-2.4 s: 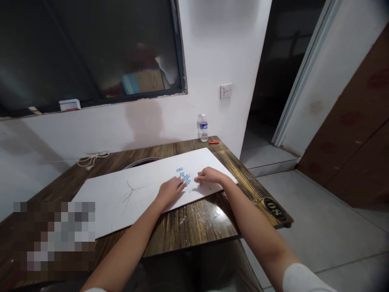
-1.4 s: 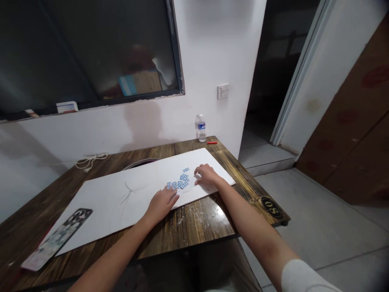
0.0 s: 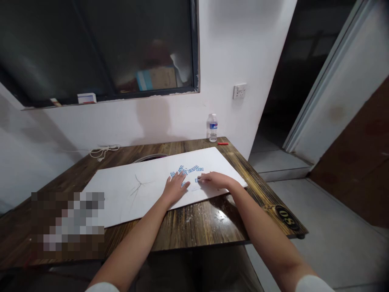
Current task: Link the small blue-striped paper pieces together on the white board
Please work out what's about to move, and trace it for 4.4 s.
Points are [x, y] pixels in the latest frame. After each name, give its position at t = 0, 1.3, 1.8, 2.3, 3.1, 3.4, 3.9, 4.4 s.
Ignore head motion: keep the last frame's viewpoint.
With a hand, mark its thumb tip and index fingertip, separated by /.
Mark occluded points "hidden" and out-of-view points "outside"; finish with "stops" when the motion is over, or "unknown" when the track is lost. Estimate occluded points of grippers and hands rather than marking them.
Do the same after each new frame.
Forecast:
left hand: [189, 182]/[187, 175] [188, 194]/[190, 196] [177, 180]/[176, 174] [189, 195]/[193, 194] [187, 190]/[190, 178] unknown

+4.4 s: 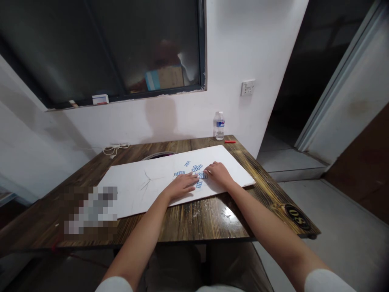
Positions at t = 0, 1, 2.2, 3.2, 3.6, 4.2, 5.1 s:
left hand: [196, 189]/[200, 179] [196, 184]/[198, 180] [198, 187]/[201, 179] [184, 177]/[181, 170] [182, 175]/[179, 170] [174, 174]/[172, 179] [189, 184]/[197, 181]
right hand: [204, 172]/[204, 172] [202, 173]/[201, 166] [199, 175]/[198, 168] [208, 173]/[209, 169] [211, 172]/[210, 172] [216, 170]/[215, 173] [212, 172]/[208, 170]

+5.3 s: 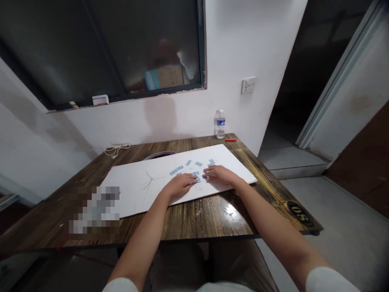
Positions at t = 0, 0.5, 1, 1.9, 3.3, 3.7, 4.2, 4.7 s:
blue-striped paper piece: [198, 179] [199, 180] [192, 178] [193, 173] [184, 168] stops
blue-striped paper piece: [205, 175] [205, 175] [198, 180] [196, 174] hidden hidden hidden hidden
blue-striped paper piece: hidden hidden hidden hidden [209, 173] [209, 173] [209, 171] [205, 166]
left hand: [194, 184]/[201, 182] [194, 186]/[201, 180] [188, 178]/[193, 177] [193, 173]/[193, 176] [186, 168]/[183, 168] stops
right hand: [208, 179]/[203, 177] [206, 179]/[201, 175] [200, 182]/[196, 180] [197, 177]/[193, 177] [213, 174]/[213, 175] [213, 173]/[213, 176] [213, 171]/[213, 173] [207, 165]/[204, 165]

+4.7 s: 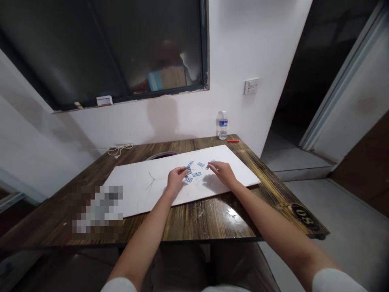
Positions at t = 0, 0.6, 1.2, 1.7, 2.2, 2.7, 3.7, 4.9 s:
blue-striped paper piece: [188, 170] [193, 174] [198, 176] [196, 176] [192, 172] stops
blue-striped paper piece: [208, 166] [201, 174] hidden hidden hidden hidden hidden hidden
blue-striped paper piece: [214, 163] [214, 163] [214, 163] [214, 163] [214, 163] [214, 165] [216, 169] [204, 170]
left hand: [191, 170]/[187, 169] [195, 173]/[193, 173] [199, 178]/[198, 180] [197, 174]/[196, 176] [193, 171]/[191, 172] stops
right hand: [209, 166]/[207, 166] [201, 172]/[203, 173] [199, 175]/[202, 178] [202, 171]/[203, 174] [218, 162]/[216, 160] [215, 168]/[214, 164] [220, 171]/[216, 170] [205, 172]/[201, 169]

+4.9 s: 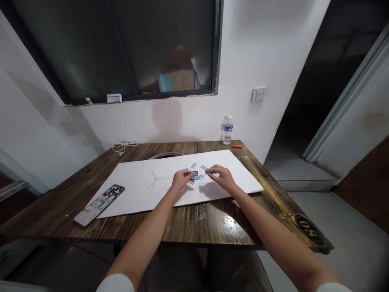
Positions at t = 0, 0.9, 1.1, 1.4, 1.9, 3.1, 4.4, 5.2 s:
blue-striped paper piece: [208, 172] [203, 177] [203, 176] [221, 172] [221, 172] [218, 176] [209, 170] [204, 175]
left hand: [197, 173]/[194, 174] [201, 176]/[199, 179] [202, 178]/[199, 180] [201, 178]/[200, 180] [203, 180]/[200, 179] [196, 173]/[192, 172] [196, 173]/[193, 173] [201, 178]/[198, 179]
right hand: [209, 174]/[205, 172] [202, 177]/[204, 178] [202, 177]/[205, 179] [202, 177]/[204, 178] [202, 175]/[205, 178] [223, 178]/[218, 178] [210, 176]/[212, 174] [203, 177]/[206, 179]

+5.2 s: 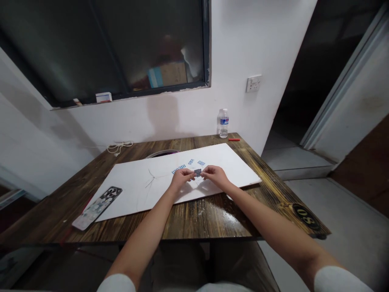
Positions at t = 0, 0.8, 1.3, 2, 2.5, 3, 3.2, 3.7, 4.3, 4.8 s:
blue-striped paper piece: [198, 173] [197, 173] [190, 168] stops
blue-striped paper piece: [200, 172] [200, 173] hidden hidden hidden [199, 180] [199, 180] [203, 176] stops
left hand: [198, 174]/[195, 176] [198, 174]/[195, 175] [192, 169]/[189, 169] stops
right hand: [200, 173]/[203, 176] [200, 174]/[202, 176] [208, 188]/[205, 178] [208, 185]/[206, 182] [207, 185]/[204, 179] [206, 182]/[205, 179] [205, 181]/[205, 180] [205, 179]/[202, 178] [208, 183]/[203, 180] [207, 179]/[203, 179]

